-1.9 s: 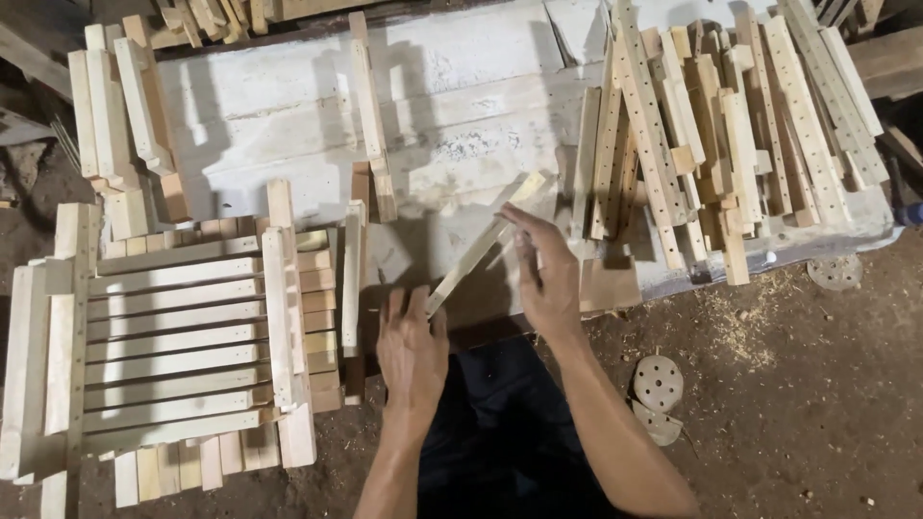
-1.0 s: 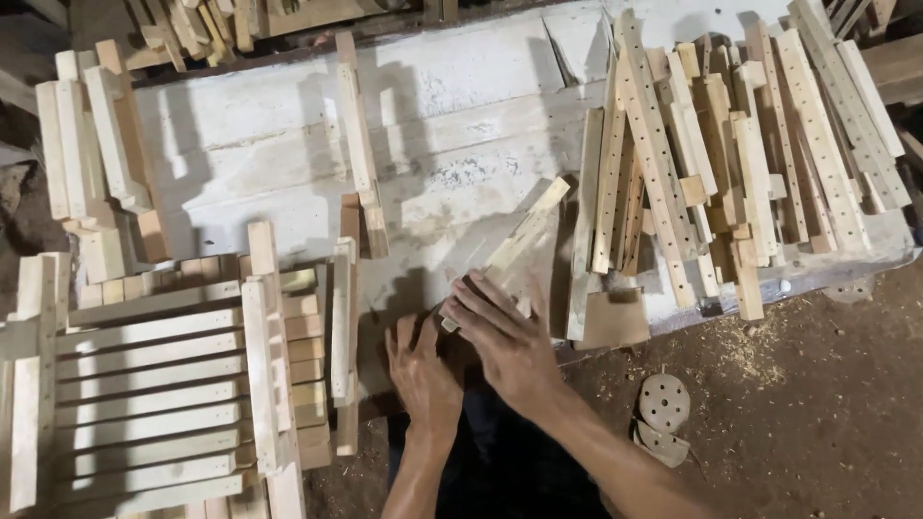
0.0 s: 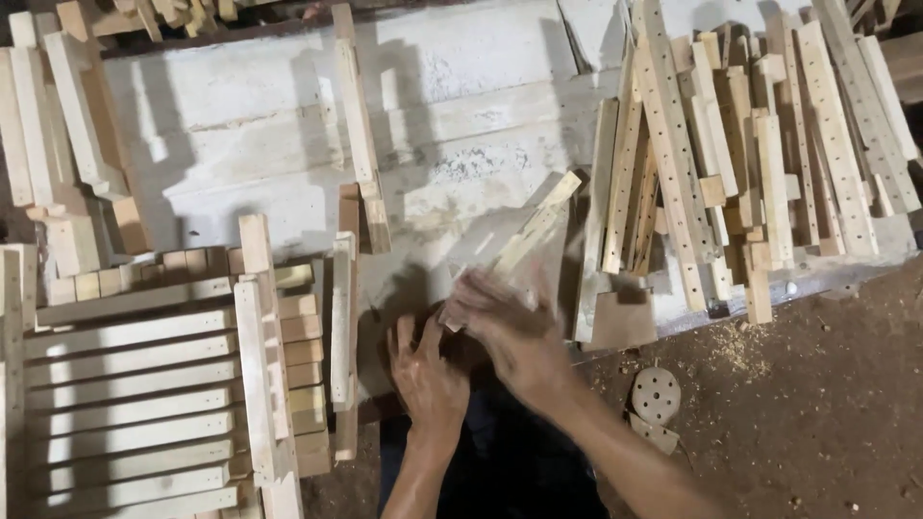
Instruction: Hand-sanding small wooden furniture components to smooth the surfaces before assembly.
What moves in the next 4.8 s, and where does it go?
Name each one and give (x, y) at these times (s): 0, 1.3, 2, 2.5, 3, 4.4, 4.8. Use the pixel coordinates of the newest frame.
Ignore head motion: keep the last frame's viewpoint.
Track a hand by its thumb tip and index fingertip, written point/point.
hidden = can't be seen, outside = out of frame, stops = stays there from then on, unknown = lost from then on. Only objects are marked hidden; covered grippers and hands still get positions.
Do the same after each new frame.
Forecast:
small piece of reddish sandpaper: (456, 303) (456, 293) (454, 294) (523, 224) (444, 317) (458, 284) (452, 280)
left hand: (449, 335)/(446, 312) (451, 330)/(448, 322) (436, 339)/(433, 316) (456, 331)/(443, 322) (445, 350)/(436, 324) (451, 331)/(434, 321) (455, 335)/(426, 315)
right hand: (474, 321)/(448, 309) (461, 319)/(440, 307) (470, 326)/(444, 306) (528, 253)/(513, 233) (452, 346)/(434, 327) (459, 307)/(439, 293) (470, 294)/(449, 274)

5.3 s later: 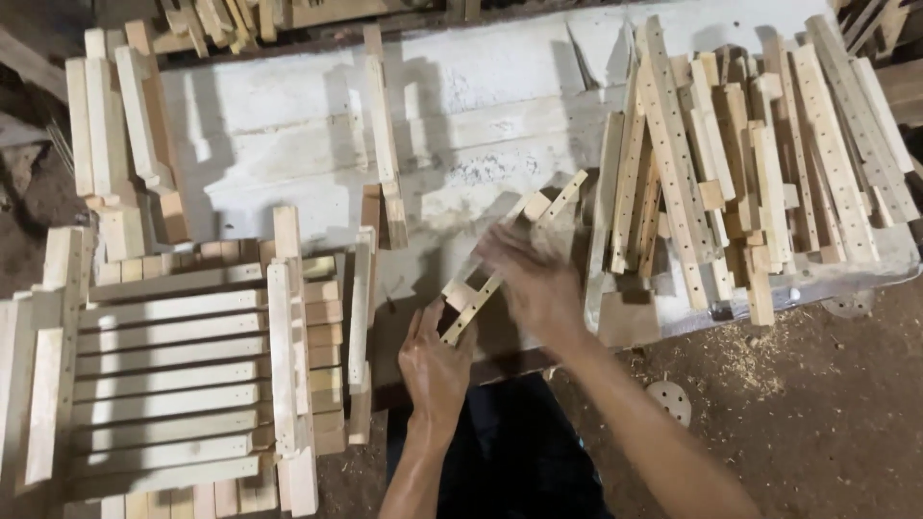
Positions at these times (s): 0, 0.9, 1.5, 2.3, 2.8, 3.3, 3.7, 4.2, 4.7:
small piece of reddish sandpaper: (492, 241) (520, 201) (497, 224) (514, 202) (452, 275) (516, 206) (491, 235) (501, 213) (496, 216)
left hand: (470, 322)/(443, 302) (484, 315)/(443, 301) (479, 319)/(442, 300) (480, 315)/(443, 299) (438, 347)/(440, 306) (479, 313)/(444, 297) (472, 317)/(442, 299) stops
right hand: (493, 267)/(480, 256) (529, 216)/(514, 202) (517, 251)/(480, 237) (529, 228)/(496, 208) (480, 291)/(440, 284) (539, 218)/(507, 203) (521, 253)/(471, 245) (524, 234)/(479, 221) (531, 244)/(466, 224)

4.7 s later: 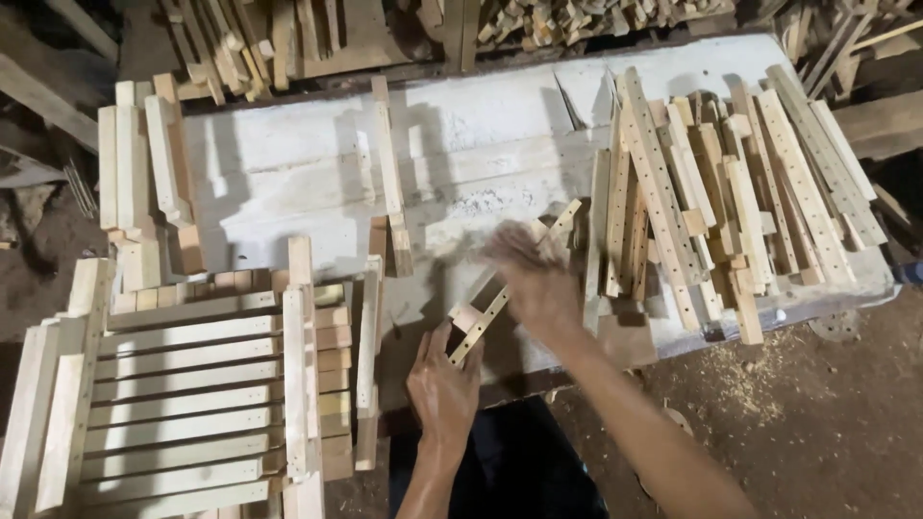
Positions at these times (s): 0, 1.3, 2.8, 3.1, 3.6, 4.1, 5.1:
drilled wooden rail with spacer blocks and short bar: (508, 281) (509, 281) (487, 276) (488, 268) (482, 275) stops
small piece of reddish sandpaper: (499, 242) (527, 245) (441, 342) (429, 347) (484, 274) (507, 236) (489, 257)
left hand: (478, 344)/(449, 324) (477, 343)/(450, 323) (448, 349)/(439, 326) stops
right hand: (532, 268)/(472, 249) (535, 267)/(521, 249) (453, 376)/(431, 358) (441, 375)/(421, 357) (492, 301)/(478, 285) (531, 264)/(493, 237) (496, 279)/(483, 262)

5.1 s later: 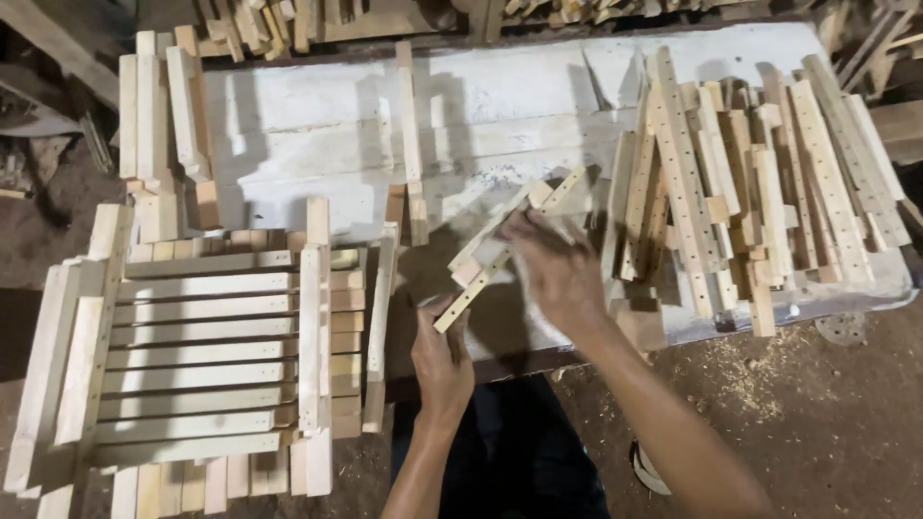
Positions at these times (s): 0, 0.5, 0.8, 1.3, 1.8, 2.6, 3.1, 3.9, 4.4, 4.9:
drilled wooden rail with spacer blocks and short bar: (502, 247) (508, 246) (505, 250) (497, 255) (486, 267) (481, 277) (491, 269) stops
small piece of reddish sandpaper: (509, 229) (454, 291) (513, 258) (463, 284) (532, 209) (547, 195) (479, 253) (484, 249) (403, 336) (423, 321)
left hand: (462, 317)/(455, 304) (465, 325)/(458, 318) (473, 318)/(458, 323) (485, 323)/(443, 322) (458, 316)/(459, 292) (458, 312)/(461, 289) (455, 318)/(456, 289) (449, 321)/(456, 290) (456, 317)/(457, 299) (464, 299)/(465, 285)
right hand: (515, 251)/(503, 234) (465, 318)/(450, 296) (526, 281)/(507, 255) (476, 312)/(454, 283) (537, 228)/(522, 213) (556, 223)/(544, 202) (486, 275)/(463, 258) (496, 272)/(475, 248) (436, 361)/(398, 342) (429, 350)/(414, 328)

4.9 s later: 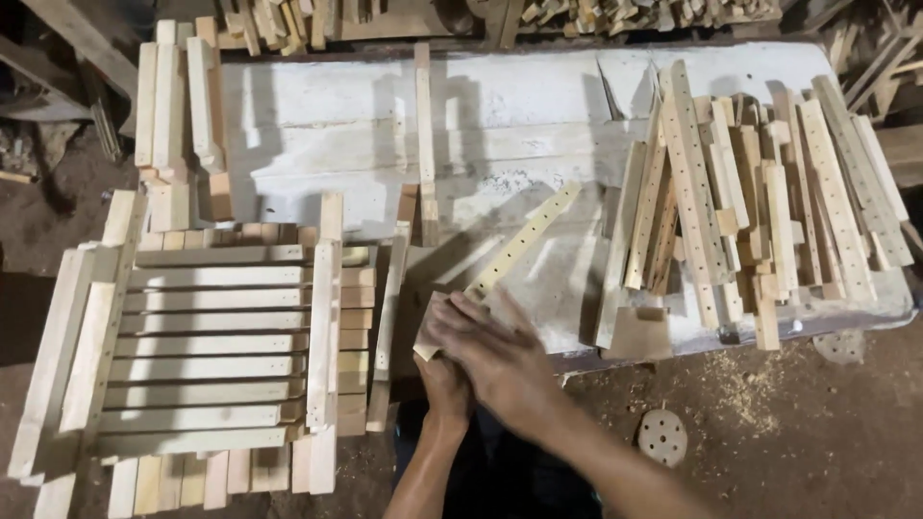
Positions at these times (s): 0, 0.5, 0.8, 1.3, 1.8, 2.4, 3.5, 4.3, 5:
small piece of reddish sandpaper: (434, 320) (443, 313) (546, 199) (559, 196) (551, 199) (470, 279) (502, 245) (487, 259) (561, 192)
left hand: (474, 300)/(476, 287) (479, 310)/(472, 299) (477, 307)/(473, 294) (472, 314)/(467, 294) (471, 307)/(472, 292) (476, 318)/(466, 305) (464, 313)/(469, 297) stops
right hand: (440, 350)/(425, 327) (449, 342)/(432, 319) (550, 225)/(537, 211) (573, 224)/(544, 193) (557, 229)/(536, 202) (473, 310)/(453, 291) (506, 267)/(488, 243) (493, 286)/(464, 260) (576, 208)/(564, 195)

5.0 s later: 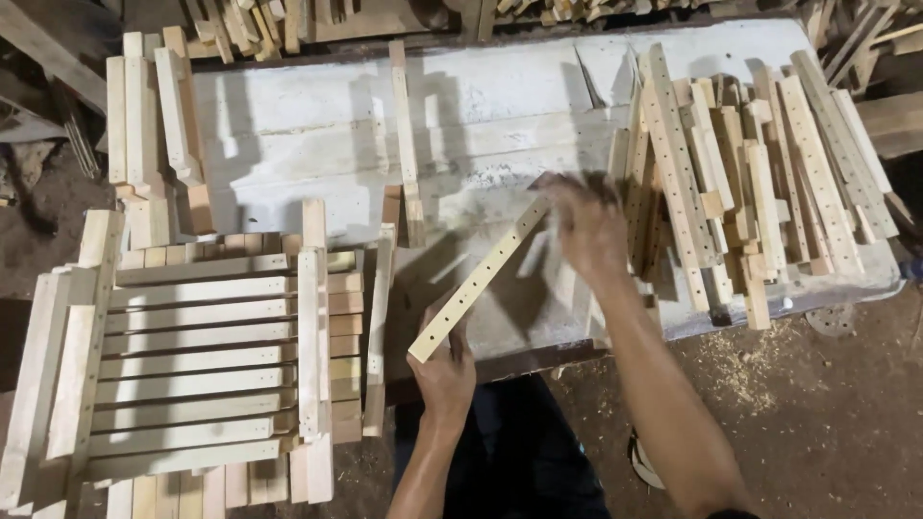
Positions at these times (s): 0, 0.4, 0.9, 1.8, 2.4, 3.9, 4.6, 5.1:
small piece of reddish sandpaper: (544, 185) (538, 193) (459, 274) (502, 212) (421, 294) (504, 206) (541, 212) (536, 222)
left hand: (465, 306)/(463, 292) (464, 305)/(463, 293) (459, 313)/(453, 300) (440, 314)/(438, 291) (450, 329)/(446, 304) (455, 319)/(448, 295) (444, 318)/(450, 296) (452, 316)/(454, 291)
right hand: (560, 199)/(547, 187) (549, 216)/(538, 199) (464, 302)/(445, 280) (515, 238)/(496, 216) (438, 322)/(411, 302) (513, 225)/(494, 202) (555, 229)/(538, 210) (554, 235)/(536, 222)

